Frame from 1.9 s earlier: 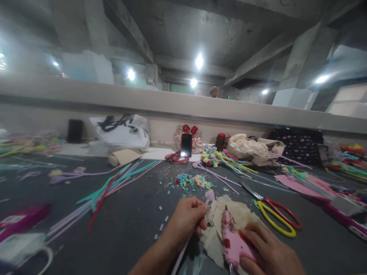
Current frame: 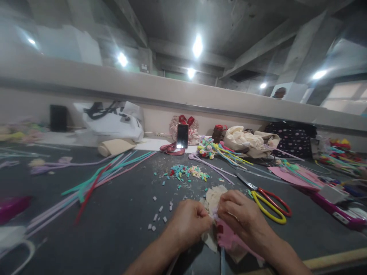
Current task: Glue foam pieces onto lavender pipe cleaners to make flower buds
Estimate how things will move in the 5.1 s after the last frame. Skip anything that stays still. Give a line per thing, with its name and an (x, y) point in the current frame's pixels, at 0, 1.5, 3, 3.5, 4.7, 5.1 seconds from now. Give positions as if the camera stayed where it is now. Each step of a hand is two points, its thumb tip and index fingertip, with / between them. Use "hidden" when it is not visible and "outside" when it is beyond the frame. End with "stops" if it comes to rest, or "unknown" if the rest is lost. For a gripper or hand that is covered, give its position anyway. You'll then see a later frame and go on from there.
lavender pipe cleaner with flower bud: (208, 224) (192, 218) (197, 206) (132, 206) (143, 221) (148, 215)
small lavender foam piece: hidden hidden hidden hidden (169, 206) (188, 201)
left hand: (207, 222)/(207, 231) (210, 200)/(207, 208) (200, 194)/(196, 201) (150, 175)/(144, 181) (150, 186)/(148, 192) (156, 187)/(158, 191)
right hand: (221, 212)/(221, 219) (233, 207)/(227, 210) (197, 212)/(200, 226) (203, 218)/(208, 231) (173, 199)/(170, 203) (191, 223)/(189, 230)

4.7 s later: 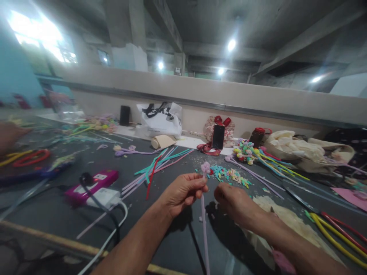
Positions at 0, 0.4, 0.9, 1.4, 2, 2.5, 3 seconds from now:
lavender pipe cleaner with flower bud: (204, 212) (206, 207) (262, 215) (265, 220) (266, 232) (271, 241) (269, 241)
pink hot glue gun: (282, 261) (282, 261) (282, 261) (282, 261) (282, 261) (284, 248) (342, 244)
small lavender foam piece: (217, 203) (240, 204) (281, 206) (269, 205) (271, 210) hidden hidden
left hand: (206, 181)/(204, 186) (211, 183)/(213, 187) (264, 199)/(266, 206) (267, 205)/(266, 213) (267, 209)/(267, 220) (278, 223)/(275, 230) (279, 231)/(274, 231)
right hand: (221, 198)/(217, 201) (246, 227)/(244, 234) (283, 206)/(281, 209) (270, 204)/(267, 208) (276, 210)/(271, 212) outside/(305, 261) (357, 254)/(336, 243)

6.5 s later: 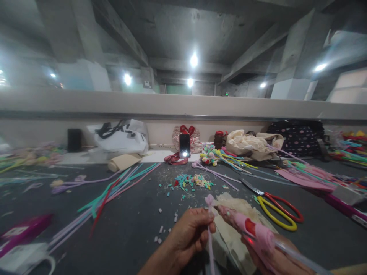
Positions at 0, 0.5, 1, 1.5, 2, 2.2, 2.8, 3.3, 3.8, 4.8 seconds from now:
lavender pipe cleaner with flower bud: (209, 232) (210, 233) (203, 226) (209, 230) (210, 237) (209, 246) (207, 252) (206, 253) (206, 254) (207, 228)
pink hot glue gun: hidden hidden (239, 239) (237, 248) stops
small lavender foam piece: hidden hidden hidden (217, 215) (223, 206) hidden hidden hidden hidden hidden
left hand: (214, 216)/(212, 227) (215, 218)/(215, 231) (209, 209)/(208, 219) (215, 213)/(214, 227) (220, 223)/(217, 240) (221, 232)/(218, 242) (220, 240)/(220, 248) (219, 241)/(220, 247) (217, 242)/(219, 245) (214, 213)/(210, 223)

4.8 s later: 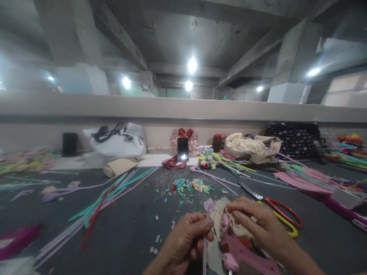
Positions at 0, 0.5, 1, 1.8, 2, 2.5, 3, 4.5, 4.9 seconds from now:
lavender pipe cleaner with flower bud: (205, 237) (198, 229) (174, 225) (130, 243) (140, 249) (148, 248) (163, 243) (165, 249) (160, 248)
small lavender foam piece: hidden hidden hidden (169, 230) (167, 229) (175, 222) (172, 219) (172, 225) hidden
left hand: (213, 220)/(209, 232) (204, 211)/(208, 217) (181, 206)/(186, 211) (145, 197)/(151, 199) (152, 203)/(158, 207) (156, 206)/(161, 211) (170, 216)/(169, 226) (175, 220)/(171, 240) (172, 216)/(169, 238)
right hand: (235, 215)/(227, 218) (226, 226)/(221, 234) (222, 231)/(223, 242) (188, 222)/(186, 229) (178, 227)/(170, 232) (182, 221)/(177, 225) (174, 222)/(175, 216) (173, 226)/(176, 230) (218, 224)/(216, 228)

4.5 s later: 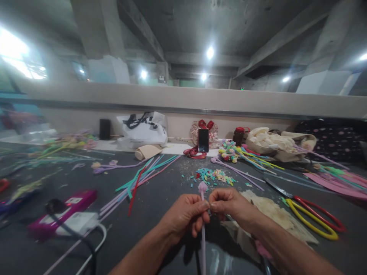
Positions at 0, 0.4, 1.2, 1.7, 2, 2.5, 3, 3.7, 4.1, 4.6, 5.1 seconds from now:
lavender pipe cleaner with flower bud: (203, 225) (199, 222) (247, 230) (248, 228) (250, 224) (254, 223) (252, 223) (251, 223) (250, 221) (248, 220) (252, 220)
pink hot glue gun: (261, 248) (261, 248) (269, 238) (336, 209) (316, 227) (307, 222) (302, 218) (297, 218) (312, 225) (274, 234) (292, 240)
small lavender foam piece: (209, 205) hidden hidden hidden hidden hidden hidden hidden hidden hidden (274, 213)
left hand: (210, 202)/(207, 218) (207, 197)/(206, 216) (248, 204)/(246, 210) (250, 204)/(250, 214) (253, 199)/(255, 213) (261, 201)/(258, 216) (261, 204)/(259, 218) (260, 204)/(257, 220) (258, 203)/(255, 215) (249, 193)/(249, 206) (261, 203)/(261, 220)
right hand: (209, 207)/(211, 211) (254, 212)/(251, 215) (286, 253)/(279, 246) (338, 217)/(317, 217) (317, 237)/(295, 244) (306, 231)/(290, 243) (300, 229)/(286, 242) (294, 227)/(291, 250) (304, 235)/(294, 253) (287, 251)/(273, 232) (278, 213)/(271, 214)

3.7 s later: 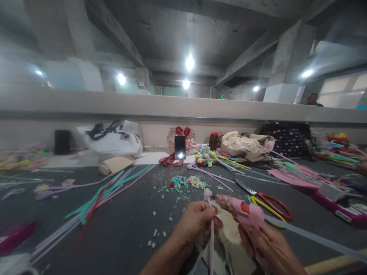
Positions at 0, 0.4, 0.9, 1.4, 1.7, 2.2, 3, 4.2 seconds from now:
lavender pipe cleaner with flower bud: (212, 228) (211, 227) (209, 226) (211, 226) (213, 229) (209, 238) (205, 243) (203, 226)
pink hot glue gun: (249, 215) (259, 220) (235, 235) (240, 236) stops
small lavender foam piece: hidden hidden hidden (229, 215) (224, 213) (230, 208) hidden hidden
left hand: (219, 208)/(219, 224) (218, 206)/(218, 219) (211, 198)/(212, 211) (219, 207)/(219, 223) (222, 210)/(222, 226) (226, 220)/(224, 240) (224, 226)/(228, 239) (215, 205)/(220, 217)
right hand: (246, 225)/(246, 248) (253, 232)/(247, 251) (246, 249)/(236, 232) (233, 214)/(228, 216) (228, 216)/(226, 220) (235, 210)/(235, 217) (230, 210)/(230, 216) (246, 206)/(238, 203)

